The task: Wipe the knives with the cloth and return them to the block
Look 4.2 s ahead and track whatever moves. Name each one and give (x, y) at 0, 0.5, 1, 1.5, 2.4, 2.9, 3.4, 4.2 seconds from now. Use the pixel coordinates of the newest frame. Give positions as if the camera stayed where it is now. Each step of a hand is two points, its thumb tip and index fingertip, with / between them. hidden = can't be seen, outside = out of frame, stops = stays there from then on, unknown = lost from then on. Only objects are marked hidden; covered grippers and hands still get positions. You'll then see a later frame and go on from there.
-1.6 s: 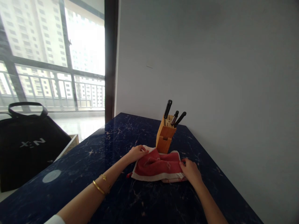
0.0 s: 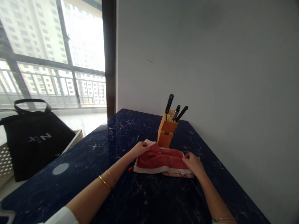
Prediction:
red and white cloth: (162, 161) (161, 162) (158, 163) (157, 163) (156, 160) (158, 161) (157, 160) (160, 167)
left hand: (151, 147)/(149, 150) (139, 151)/(138, 154) (132, 157)/(130, 160) (142, 141)/(141, 138) (144, 136)/(143, 133) (133, 156)/(139, 155) (133, 162)/(135, 161) (133, 174)/(138, 156)
right hand: (184, 158)/(184, 158) (185, 157)/(186, 157) (184, 158)/(185, 159) (182, 154)/(183, 155) (184, 152)/(186, 149) (184, 159)/(188, 164) (186, 162)/(187, 164) (191, 170)/(192, 171)

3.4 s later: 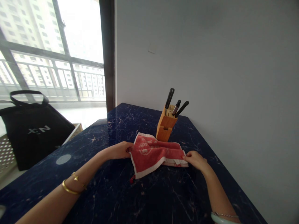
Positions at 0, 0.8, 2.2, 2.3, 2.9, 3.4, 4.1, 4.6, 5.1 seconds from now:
red and white cloth: (156, 154) (158, 160) (159, 157) (159, 158) (160, 158) (163, 156) (165, 156) (169, 157) (170, 158)
left hand: (131, 155)/(133, 154) (131, 167)/(136, 150) (127, 155)/(134, 152) (123, 160)/(132, 154) (130, 156)/(133, 154) (141, 140)/(140, 141) (159, 153)/(163, 153) (167, 157)/(167, 153) (167, 157)/(166, 153)
right hand: (184, 157)/(185, 159) (189, 164)/(189, 165) (192, 166)/(189, 159) (196, 173)/(190, 163) (193, 165)/(192, 164) (186, 152)/(185, 153) (190, 160)/(191, 165) (195, 157)/(198, 161) (194, 160)/(195, 163)

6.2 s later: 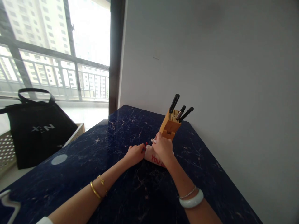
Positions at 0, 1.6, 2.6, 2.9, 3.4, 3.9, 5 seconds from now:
red and white cloth: (158, 156) (177, 158) (176, 158) (177, 158) (179, 157) stops
wooden knife block with knives: (170, 128) (170, 128) (171, 128) (173, 128) (181, 131) stops
left hand: (144, 151)/(146, 150) (168, 156)/(166, 155) (169, 138)/(165, 132) (171, 139)/(168, 133) (179, 143)/(174, 136) (178, 142)/(176, 139) (173, 147)/(169, 134)
right hand: (155, 141)/(157, 137) (190, 158)/(191, 156) (190, 159)/(190, 155) (192, 159)/(191, 154) (194, 158)/(192, 151) (194, 157)/(192, 152) (197, 153)/(194, 146)

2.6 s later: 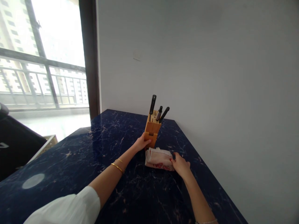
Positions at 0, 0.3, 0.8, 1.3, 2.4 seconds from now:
wooden knife block with knives: (152, 129) (154, 129) (162, 131) stops
left hand: (151, 140)/(148, 134) (154, 141)/(151, 135) (161, 144)/(157, 137) (161, 142)/(160, 140) (155, 149)/(151, 136)
right hand: (172, 158)/(173, 154) (174, 158)/(174, 153) (176, 156)/(175, 150) (176, 156)/(175, 151) (177, 152)/(174, 145)

